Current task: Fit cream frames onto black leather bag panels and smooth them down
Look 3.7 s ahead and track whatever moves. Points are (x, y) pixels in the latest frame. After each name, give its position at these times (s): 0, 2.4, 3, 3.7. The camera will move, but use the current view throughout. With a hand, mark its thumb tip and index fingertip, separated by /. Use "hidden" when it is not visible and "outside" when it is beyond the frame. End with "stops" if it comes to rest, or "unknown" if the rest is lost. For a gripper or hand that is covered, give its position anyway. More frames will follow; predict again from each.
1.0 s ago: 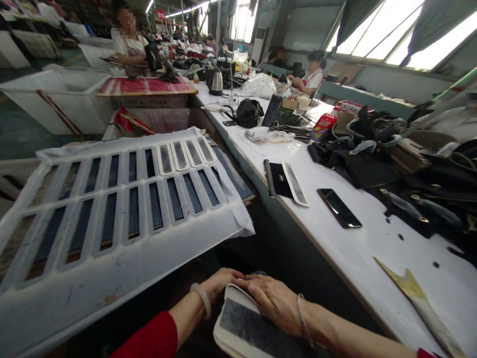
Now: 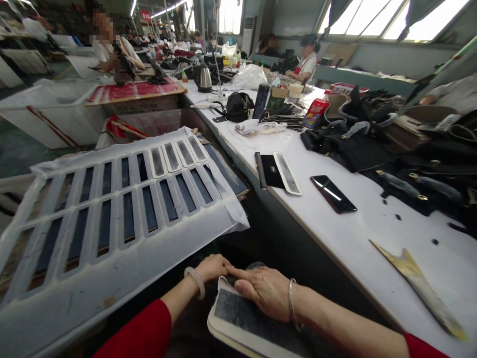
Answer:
black leather bag with cream-framed base panel: (257, 326) (262, 321) (274, 333) (272, 326)
left hand: (242, 266)/(235, 275) (314, 357)/outside outside (270, 345)/(267, 354)
right hand: (236, 283)/(227, 272) outside/(315, 354) outside outside

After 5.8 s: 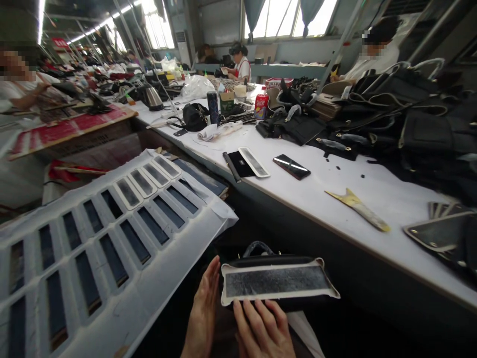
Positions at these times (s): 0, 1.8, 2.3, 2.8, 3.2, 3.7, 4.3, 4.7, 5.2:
black leather bag with cream-framed base panel: (276, 283) (299, 276) (293, 280) (296, 279) (300, 280) (300, 281) (302, 280) (299, 277) (287, 273)
yellow forked scraper tool: (358, 208) hidden (328, 281) (360, 328) (352, 324) (347, 318) (341, 311) (331, 303) (311, 294)
left hand: (215, 280)/(222, 264) (378, 280)/(351, 302) (331, 297)/(344, 301) (333, 295)/(348, 291) (338, 294)/(348, 277) (336, 293)/(342, 262) (329, 288)/(343, 261) (328, 279)/(346, 260) (331, 262)/(331, 254)

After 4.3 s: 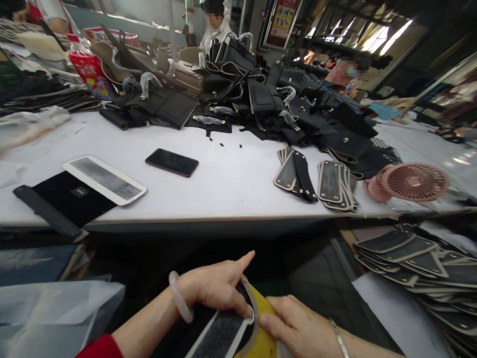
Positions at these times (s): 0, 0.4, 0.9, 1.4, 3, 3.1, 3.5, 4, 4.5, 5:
black leather bag with cream-framed base panel: (222, 334) (219, 333) outside outside outside outside outside (212, 353) outside outside
yellow forked scraper tool: (265, 328) (255, 331) (237, 338) (285, 322) hidden (235, 270) (257, 276) (244, 265) (247, 269) (250, 289)
left hand: (248, 321)/(251, 250) (244, 309)/(252, 248) (239, 294)/(239, 260) (233, 304)/(235, 279) (237, 297)/(245, 297) (237, 298)/(244, 296) (227, 297)/(220, 268) (224, 293)/(214, 258) (228, 294)/(232, 274) unknown
right hand: (261, 313)/(267, 337) (246, 316)/(250, 338) (235, 317)/(233, 353) (273, 324)/(268, 357) unknown

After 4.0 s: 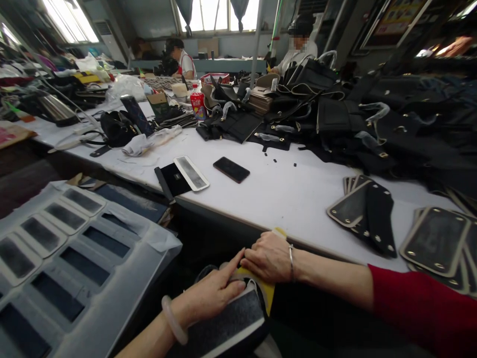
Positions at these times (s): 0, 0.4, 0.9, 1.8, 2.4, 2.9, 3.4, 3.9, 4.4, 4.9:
black leather bag with cream-framed base panel: (224, 320) (224, 325) (219, 330) (208, 338) (212, 336) (192, 348) (184, 355) (172, 353) (167, 353) (164, 357)
yellow forked scraper tool: (267, 273) (268, 278) (267, 297) (270, 284) (272, 295) (254, 293) (201, 291) (154, 315) (146, 317) (153, 315)
left hand: (243, 284)/(243, 255) (246, 285)/(254, 275) unknown
right hand: (241, 260)/(254, 263) (242, 266)/(256, 269) (245, 275)/(257, 281) (262, 257)/(269, 275) (263, 266)/(270, 280) (240, 268)/(249, 278) (180, 284)/(194, 287) (123, 326)/(147, 312) outside/(138, 325) (119, 357)/(144, 324)

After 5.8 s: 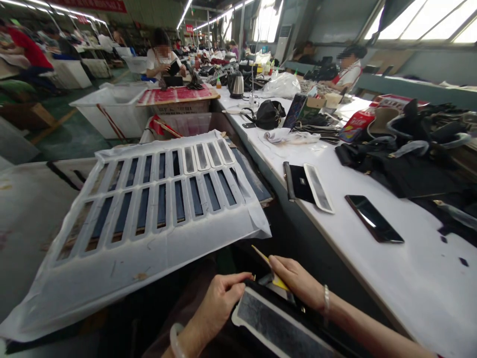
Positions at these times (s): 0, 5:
black leather bag with cream-framed base panel: (285, 326) (309, 355)
yellow forked scraper tool: (277, 276) outside
left hand: (247, 284)/(256, 278) (240, 299)/(248, 276)

